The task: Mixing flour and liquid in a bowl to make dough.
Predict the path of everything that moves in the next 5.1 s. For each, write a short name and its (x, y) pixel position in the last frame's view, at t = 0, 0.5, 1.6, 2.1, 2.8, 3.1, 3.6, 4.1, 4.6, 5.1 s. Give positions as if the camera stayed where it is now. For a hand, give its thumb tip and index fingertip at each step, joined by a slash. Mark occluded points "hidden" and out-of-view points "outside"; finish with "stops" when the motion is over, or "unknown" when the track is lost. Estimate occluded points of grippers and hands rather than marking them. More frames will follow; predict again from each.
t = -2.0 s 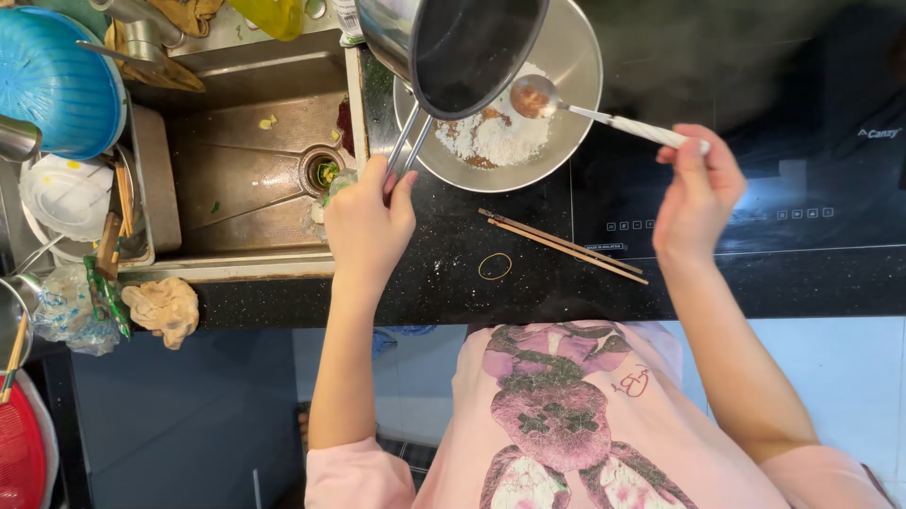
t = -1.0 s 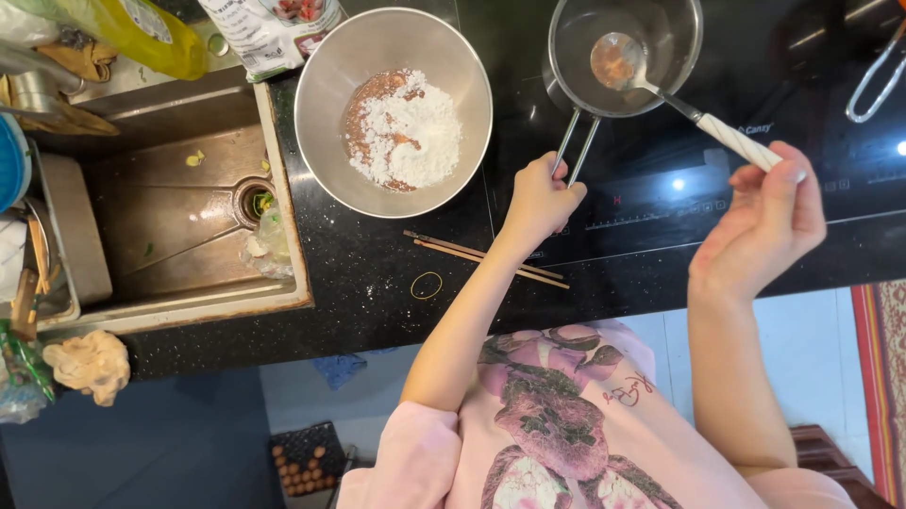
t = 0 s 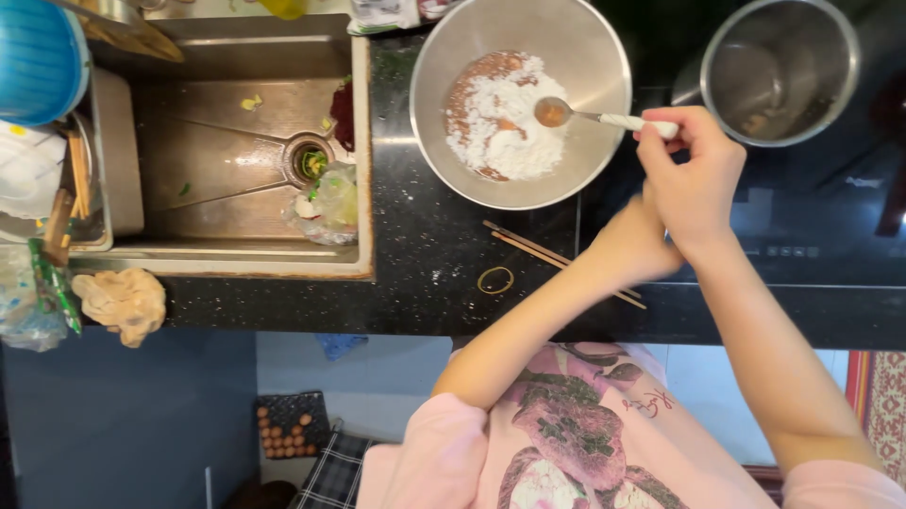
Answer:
white-handled metal spoon: (603, 119) (570, 87) (534, 127) (528, 81) (581, 92) (517, 123) (527, 107) (539, 132) (583, 107) (494, 122)
steel mixing bowl with flour: (520, 100) (520, 100) (510, 73) (508, 72) (505, 70) (508, 68) (508, 66) (509, 68) (504, 74) (490, 88)
left hand: (701, 238)/(686, 204) (467, 163)/(436, 120) (454, 159)/(431, 112) (452, 160)/(430, 112) (451, 159)/(430, 111) (451, 157)/(430, 113) (448, 153)/(429, 107) (448, 152)/(429, 109) (441, 165)/(424, 117) (426, 168)/(412, 120)
right hand: (647, 126)/(653, 114) (588, 104)/(595, 104) (569, 153)/(565, 138) (559, 111)/(555, 90) (606, 123)/(607, 105) (547, 144)/(542, 125) (552, 124)/(550, 110) (578, 144)/(579, 130) (600, 133)/(604, 121) (548, 115)/(506, 101)

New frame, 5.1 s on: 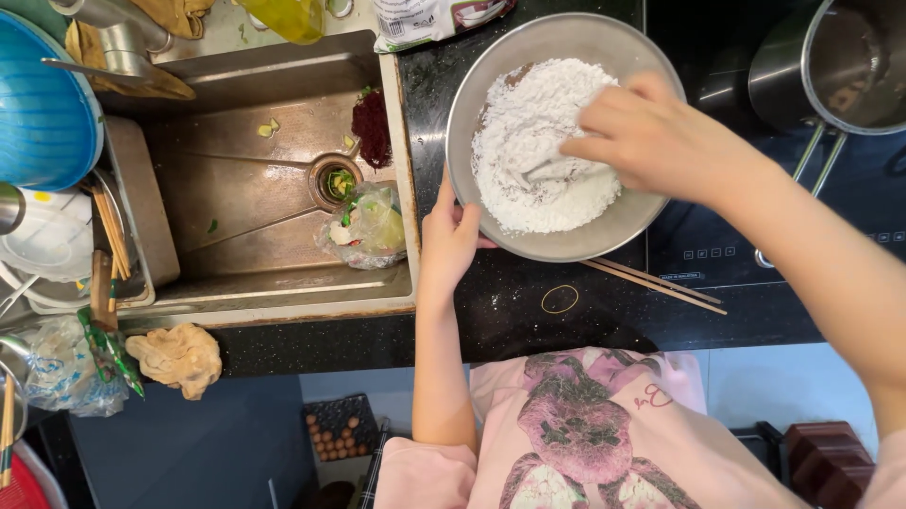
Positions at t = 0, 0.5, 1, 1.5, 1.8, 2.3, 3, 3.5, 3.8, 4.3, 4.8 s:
white-handled metal spoon: (555, 160) (611, 53) (635, 158) (585, 178) (589, 129) (587, 130) (617, 174) (604, 180) (543, 169) (607, 63) (590, 194)
right hand: (614, 150)/(569, 139) (673, 43)/(665, 39) (659, 172)/(657, 166) (624, 193)/(621, 183) (615, 150)/(619, 137) (617, 142)/(624, 143) (651, 195)/(647, 188) (638, 192)/(634, 182) (606, 149)/(553, 148) (672, 62)/(655, 49) (618, 197)/(623, 210)

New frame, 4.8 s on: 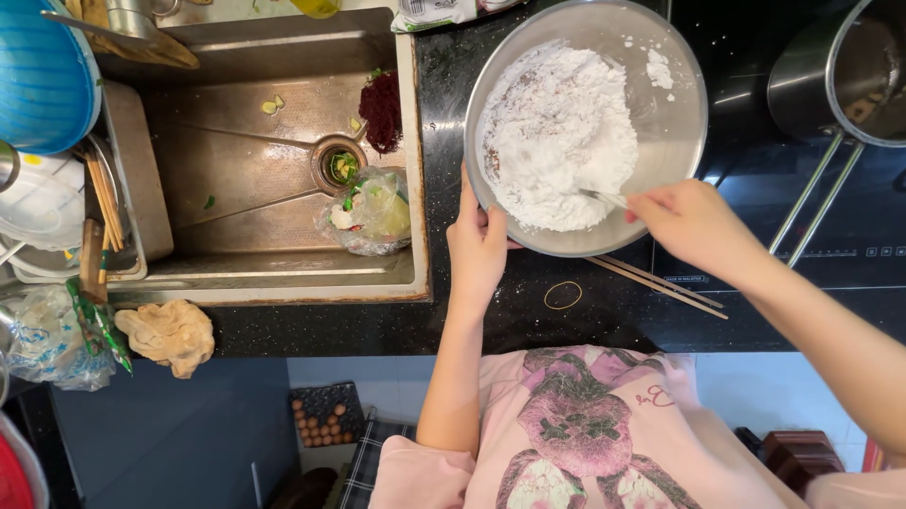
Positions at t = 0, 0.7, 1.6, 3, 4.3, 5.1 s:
white-handled metal spoon: (606, 198) (596, 175) (600, 120) (629, 107) (581, 117) (605, 190)
right hand: (636, 203)/(638, 216) (616, 193)/(618, 177) (632, 146)/(640, 143) (669, 147)/(677, 140) (613, 155)/(608, 137) (637, 217)/(639, 198)

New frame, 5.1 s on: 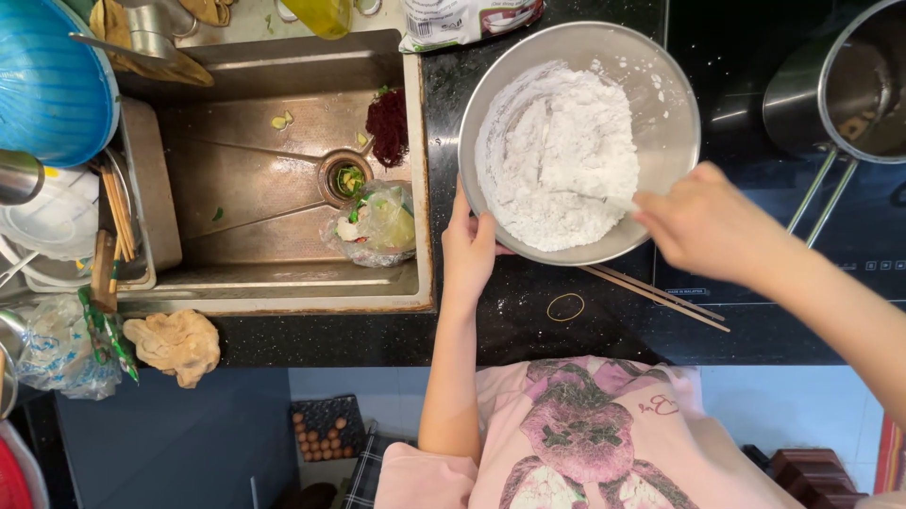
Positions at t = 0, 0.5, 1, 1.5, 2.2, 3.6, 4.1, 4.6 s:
white-handled metal spoon: (606, 201) (636, 196) (588, 192) (588, 129) (629, 146) (586, 196) (599, 166) (560, 157)
steel mixing bowl with flour: (579, 143) (572, 137) (581, 133) (575, 133) (568, 132) (568, 129) (567, 127) (582, 133)
right hand: (638, 227)/(640, 209) (666, 204)/(672, 205) (619, 185)/(613, 207) (630, 136)/(620, 155) (645, 164)/(665, 173) (634, 224)/(614, 197) (623, 193)/(622, 172) (637, 152)/(592, 140)

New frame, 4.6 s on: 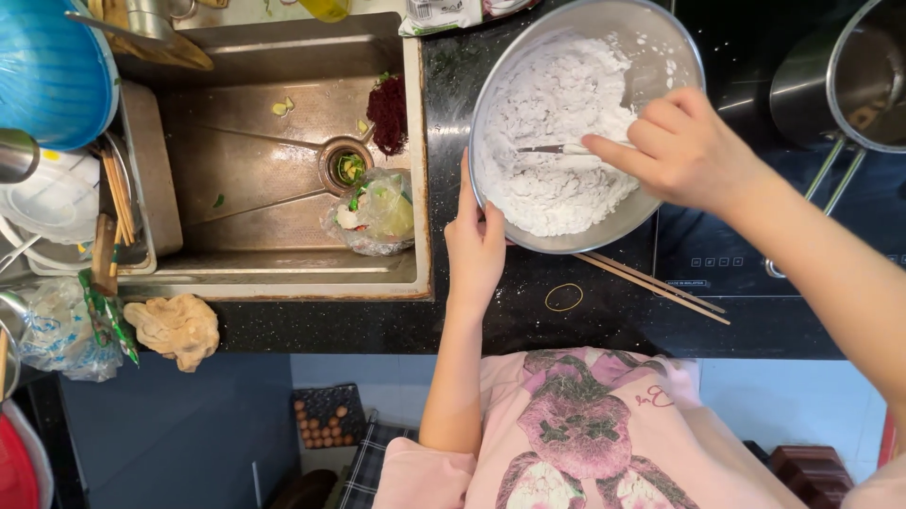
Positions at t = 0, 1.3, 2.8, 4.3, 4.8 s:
white-handled metal spoon: (563, 148) (625, 171) (641, 168) (629, 183) (631, 181)
left hand: (492, 202)/(463, 151) (493, 199)/(464, 154) (531, 169)/(577, 123) (567, 144)/(531, 116) (522, 132)/(512, 114)
right hand: (642, 144)/(596, 132) (659, 192)/(643, 219) (683, 192)/(661, 203) (662, 210)/(653, 205) (659, 210)/(653, 206)

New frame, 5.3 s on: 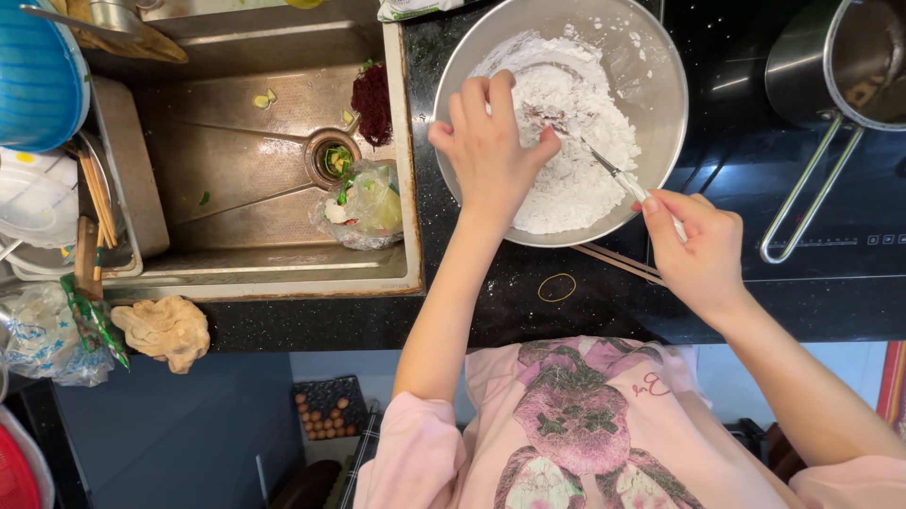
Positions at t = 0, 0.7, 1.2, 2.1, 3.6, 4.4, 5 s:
white-handled metal spoon: (616, 173) (620, 176) (631, 172) (635, 171) (628, 180) (634, 183) (640, 177)
left hand: (546, 131)/(508, 79) (540, 130)/(528, 122) (550, 142)/(540, 105) (516, 129)/(521, 120) (568, 145)/(538, 128) (552, 134)/(547, 125) (570, 146)/(554, 118)
right hand: (649, 203)/(642, 197) (654, 205)/(644, 200) (662, 198)/(651, 197) (668, 199)/(656, 198) (658, 209)/(645, 210) (666, 212)/(655, 210) (670, 206)/(659, 205)

